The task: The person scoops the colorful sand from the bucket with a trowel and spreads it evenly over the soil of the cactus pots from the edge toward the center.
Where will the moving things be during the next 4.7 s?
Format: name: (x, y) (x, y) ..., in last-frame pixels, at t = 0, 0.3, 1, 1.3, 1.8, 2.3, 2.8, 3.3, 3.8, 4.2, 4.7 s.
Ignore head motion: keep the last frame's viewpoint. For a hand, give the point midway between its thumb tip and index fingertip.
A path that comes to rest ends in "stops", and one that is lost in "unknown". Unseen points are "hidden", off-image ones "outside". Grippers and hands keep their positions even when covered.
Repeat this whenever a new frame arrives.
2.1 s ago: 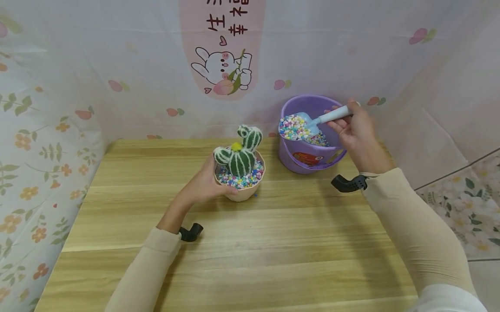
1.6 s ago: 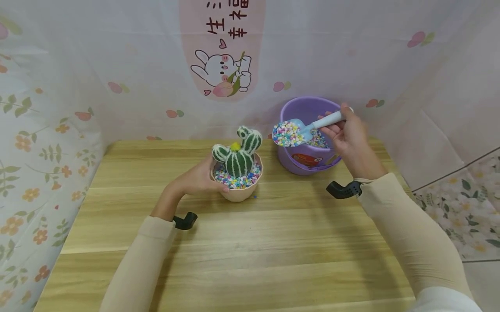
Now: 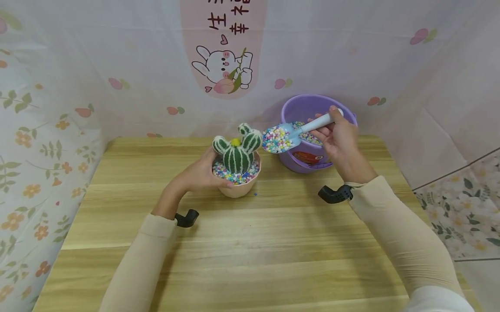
light blue plastic trowel: (299, 131) (298, 132) (296, 134) (295, 135) (290, 139) (287, 141) (281, 141) (278, 140) (277, 138) stops
right hand: (334, 107) (333, 108) (329, 110) (328, 110) (322, 114) (318, 115) (309, 114) (305, 112) (304, 109) stops

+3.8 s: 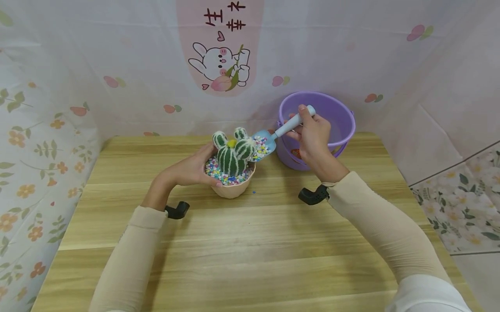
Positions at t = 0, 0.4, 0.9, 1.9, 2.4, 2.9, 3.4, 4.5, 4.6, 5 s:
light blue plastic trowel: (275, 135) (275, 134) (274, 132) (273, 132) (271, 131) (269, 129) (269, 129) (264, 128) (265, 128) (273, 122)
right hand: (302, 106) (302, 105) (301, 104) (297, 102) (294, 100) (292, 99) (292, 98) (281, 97) (282, 97) (297, 89)

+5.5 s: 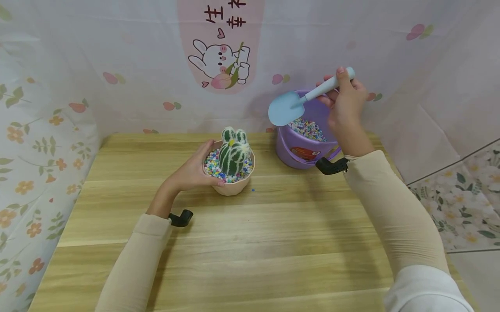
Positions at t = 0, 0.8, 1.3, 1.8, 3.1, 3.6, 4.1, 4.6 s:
light blue plastic trowel: (303, 100) (331, 106) (332, 106) (334, 104) (330, 122) stops
right hand: (342, 68) (368, 80) (365, 81) (355, 76) (340, 99) (339, 100) (336, 97) (337, 92)

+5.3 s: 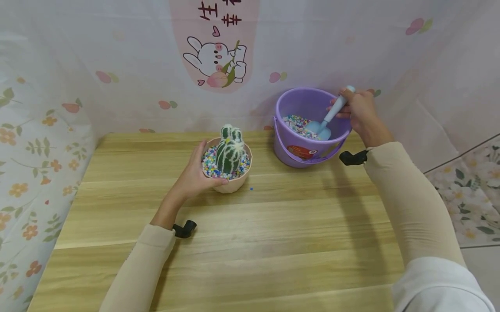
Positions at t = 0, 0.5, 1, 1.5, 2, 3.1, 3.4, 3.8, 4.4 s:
light blue plastic trowel: (326, 121) (326, 120) (326, 119) (327, 113) (329, 110) (321, 103) (314, 107) (303, 113) (296, 118)
right hand: (344, 89) (352, 89) (355, 88) (359, 86) (371, 85) (360, 80) (352, 82) (339, 86) (332, 93)

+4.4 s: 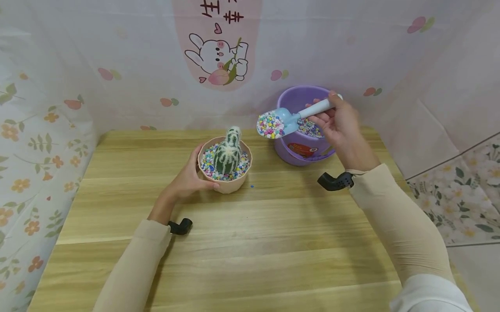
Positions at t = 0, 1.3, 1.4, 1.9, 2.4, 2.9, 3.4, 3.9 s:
light blue plastic trowel: (298, 116) (280, 132) (279, 133) (272, 132) (271, 130) (270, 128) (268, 127) (265, 125)
right hand: (334, 91) (312, 105) (310, 106) (300, 104) (299, 102) (297, 99) (295, 98) (288, 95)

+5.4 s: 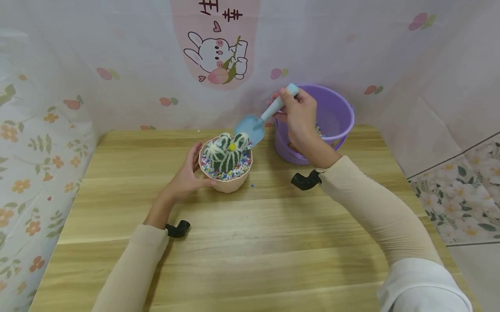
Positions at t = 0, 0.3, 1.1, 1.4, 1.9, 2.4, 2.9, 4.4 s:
light blue plastic trowel: (262, 120) (261, 118) (257, 113) (261, 112) (269, 107) (304, 102) (332, 104) (329, 115)
left hand: (211, 161) (214, 162) (217, 157) (218, 157) (218, 155) (200, 157) (183, 164) (177, 171)
right hand: (281, 89) (280, 87) (274, 81) (280, 78) (294, 74) (345, 73) (376, 78) (363, 85)

